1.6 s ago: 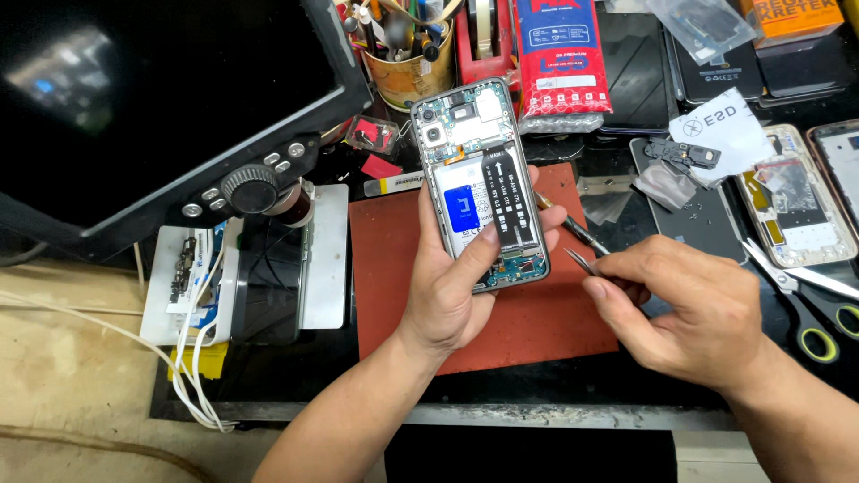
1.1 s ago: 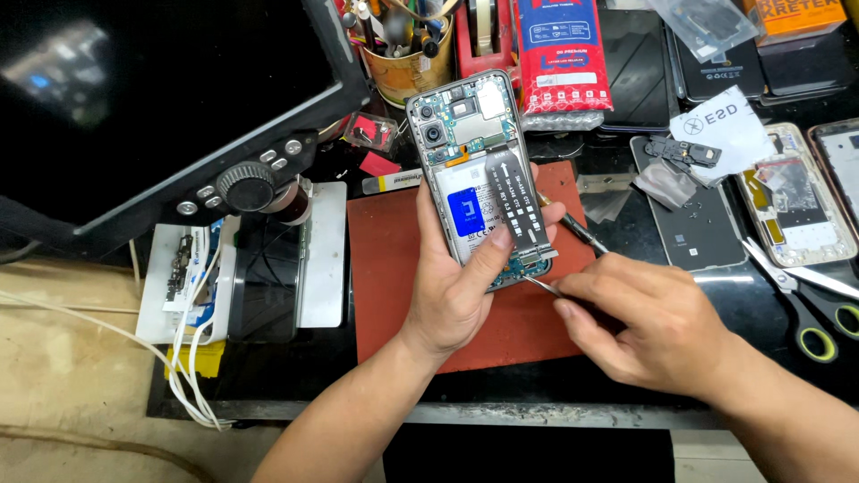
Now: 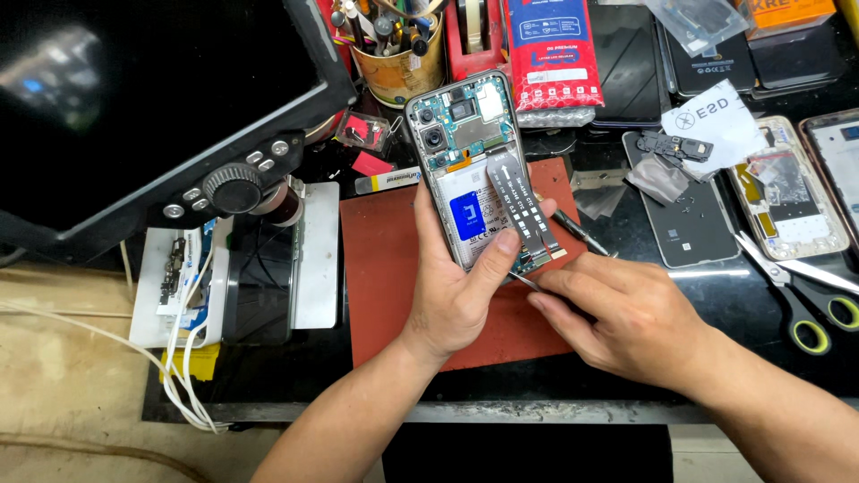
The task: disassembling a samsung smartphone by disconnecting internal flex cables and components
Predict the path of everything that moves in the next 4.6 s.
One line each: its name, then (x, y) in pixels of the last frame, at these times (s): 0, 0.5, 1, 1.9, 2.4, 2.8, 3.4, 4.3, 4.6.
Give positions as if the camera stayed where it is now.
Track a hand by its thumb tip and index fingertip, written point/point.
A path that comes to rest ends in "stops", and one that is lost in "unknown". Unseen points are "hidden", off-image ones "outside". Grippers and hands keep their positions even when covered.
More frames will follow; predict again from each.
opened Samsung smartphone: (478, 181) (473, 182) (483, 185) (519, 198) (518, 204) (508, 194) (496, 207) stops
metal tweezers: (564, 301) (564, 298) (619, 280) (627, 196) (617, 235) (647, 246) (595, 280) (581, 284) (592, 288)
left hand: (510, 236)/(459, 160) (507, 231)/(456, 155) (509, 239)/(463, 159) (544, 285)/(500, 165) (538, 273)/(496, 173) (523, 251)/(494, 174) (502, 231)/(487, 196) (498, 222)/(485, 195) (500, 221)/(484, 196)
right hand: (536, 301)/(534, 285) (540, 299)/(539, 286) (574, 278)/(590, 252) (585, 195)/(591, 182) (577, 249)/(580, 210) (652, 267)/(629, 236) (611, 310)/(599, 280) (596, 317)/(591, 286) (609, 325)/(602, 289)

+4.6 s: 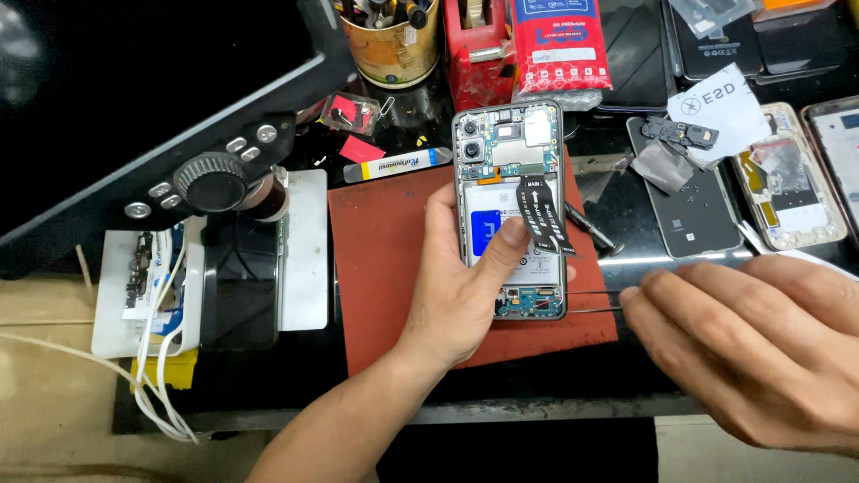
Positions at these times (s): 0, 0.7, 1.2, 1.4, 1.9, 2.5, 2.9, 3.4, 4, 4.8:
opened Samsung smartphone: (509, 212) (511, 211) (514, 215) (514, 215) (501, 208) (499, 206) (496, 205) (496, 206) (495, 204) (489, 202)
metal tweezers: (619, 299) (603, 302) (603, 297) (604, 295) (618, 289) (615, 286) stops
left hand: (517, 224)/(490, 193) (529, 233)/(485, 192) (531, 236)/(489, 193) (528, 237)/(488, 191) (517, 221)/(476, 190) (519, 218)/(472, 186) (515, 217)/(469, 185) (513, 217)/(474, 191) (517, 218)/(469, 186) (508, 214)/(462, 183)
right hand: (641, 340)/(629, 299) (611, 350)/(609, 304) (631, 323)/(611, 285) (637, 322)/(609, 282) (633, 300)/(617, 272) (624, 300)/(632, 285) (617, 301)/(617, 272) (616, 301)/(599, 275) (622, 301)/(610, 270) (618, 299)/(615, 274)

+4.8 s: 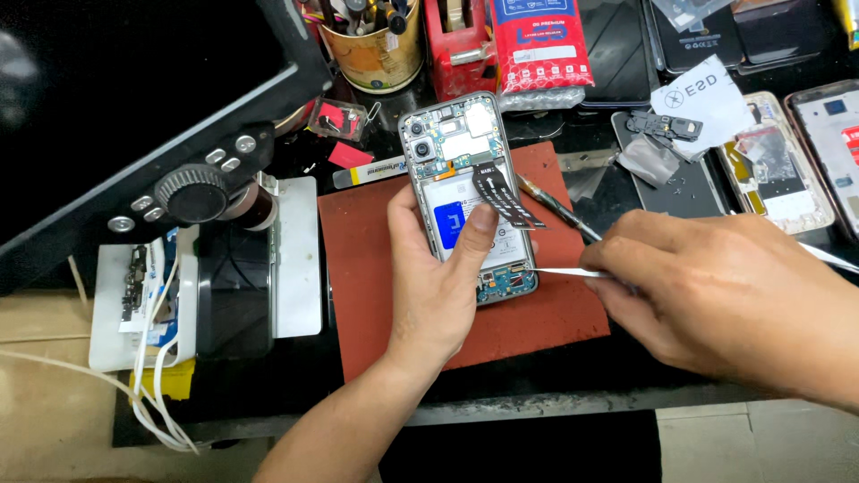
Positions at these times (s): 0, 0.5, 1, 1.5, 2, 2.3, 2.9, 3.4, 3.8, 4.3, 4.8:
opened Samsung smartphone: (468, 200) (457, 196) (456, 196) (456, 197) (460, 196) (458, 195) (458, 195) (459, 195) (459, 195) (453, 190) (460, 191)
metal tweezers: (596, 274) (590, 271) (588, 270) (588, 270) (589, 268) (592, 267) (592, 268) (592, 269) (594, 271) (591, 269) (599, 246)
left hand: (485, 210)/(443, 182) (473, 207)/(436, 184) (471, 206)/(435, 185) (471, 205)/(437, 186) (472, 206)/(436, 184) (475, 207)/(434, 184) (478, 208)/(432, 182) (479, 209)/(433, 182) (480, 209)/(432, 184) (476, 208)/(424, 182) (478, 210)/(430, 173)
right hand: (600, 290)/(597, 265) (594, 286)/(595, 259) (594, 286)/(593, 264) (595, 286)/(577, 262) (590, 285)/(572, 261) (598, 286)/(586, 258) (598, 280)/(589, 259) (601, 281)/(604, 264) (599, 282)/(592, 264) (591, 280)/(591, 258) (601, 260)/(595, 236)

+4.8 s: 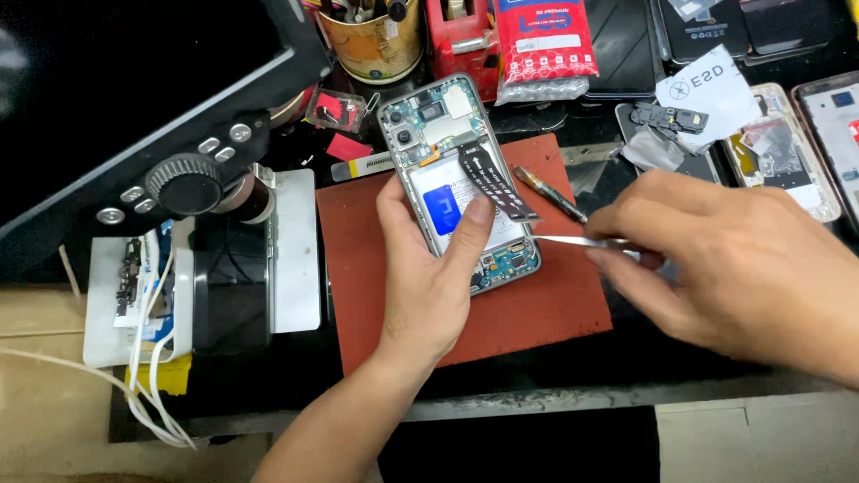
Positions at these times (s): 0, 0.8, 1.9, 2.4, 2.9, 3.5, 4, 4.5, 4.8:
opened Samsung smartphone: (459, 186) (462, 155) (469, 161) (453, 157) (450, 157) (459, 167) stops
metal tweezers: (601, 243) (596, 233) (600, 256) (570, 271) (580, 260) (581, 232) stops
left hand: (477, 206)/(427, 168) (503, 243)/(434, 132) (501, 220)/(443, 145) (496, 221)/(418, 150) (495, 222)/(413, 151) (495, 223)/(427, 152) stops
right hand: (603, 258)/(597, 233) (589, 241)/(576, 220) (589, 256)/(591, 246) (558, 276)/(565, 272) (565, 268)/(567, 255) (609, 225)/(585, 223) (600, 220)/(587, 224) (593, 227)/(579, 222) (584, 232)/(578, 223)

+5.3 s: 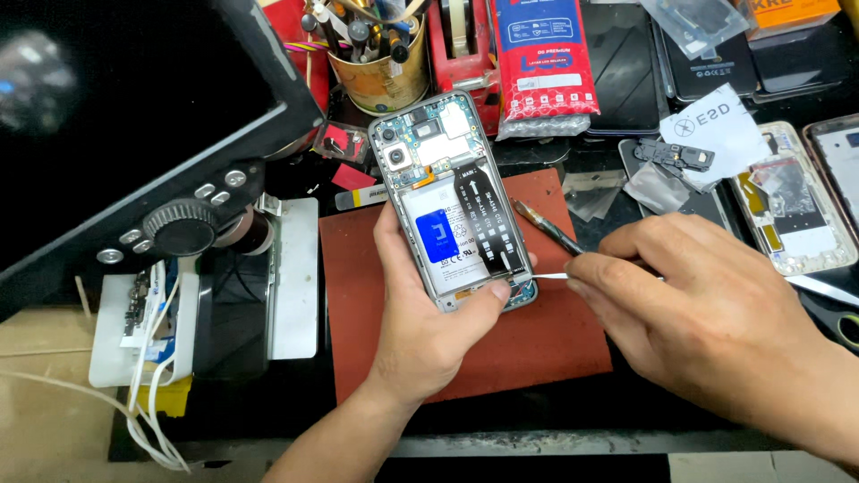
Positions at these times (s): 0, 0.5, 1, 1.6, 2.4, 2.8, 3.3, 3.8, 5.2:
opened Samsung smartphone: (452, 207) (453, 207) (451, 208) (453, 209) (454, 209) (452, 208) (450, 209) (450, 211) (434, 207)
left hand: (499, 284)/(426, 193) (498, 285)/(425, 192) (498, 285)/(422, 193) (498, 285)/(427, 195) (500, 288)/(431, 195) (503, 288)/(430, 196) (498, 287)/(427, 197) (496, 288)/(425, 198) (474, 266)/(409, 192)
right hand: (579, 276)/(579, 263) (595, 276)/(583, 270) (590, 275)/(586, 278) (580, 280)/(577, 269) (586, 294)/(583, 280) (578, 285)/(586, 269) (575, 279)/(587, 273) (567, 279)/(579, 273) (576, 297)/(565, 282)

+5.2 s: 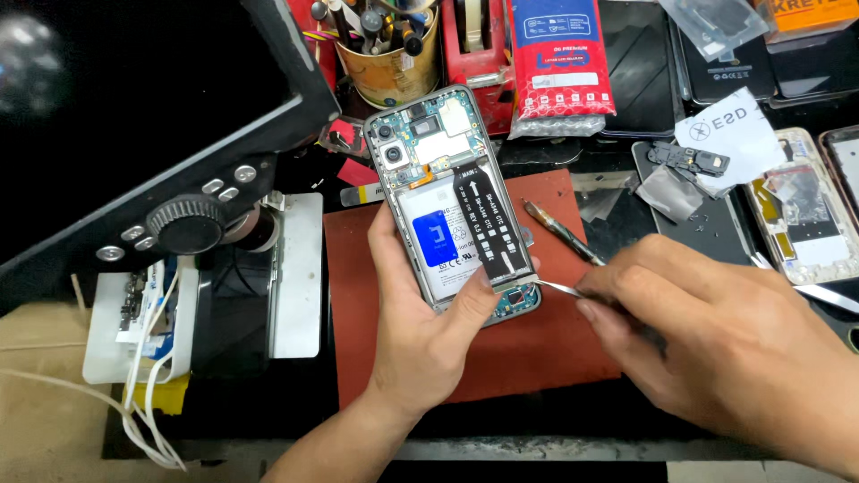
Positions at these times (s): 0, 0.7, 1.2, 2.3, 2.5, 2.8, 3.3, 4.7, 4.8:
right hand: (596, 305)/(585, 289) (592, 315)/(589, 299) (589, 308)/(601, 301) (604, 304)/(562, 266) (586, 299)/(579, 277) (583, 303)/(588, 283) (580, 296)/(587, 280) (575, 310)/(575, 295) (577, 309)/(574, 296)

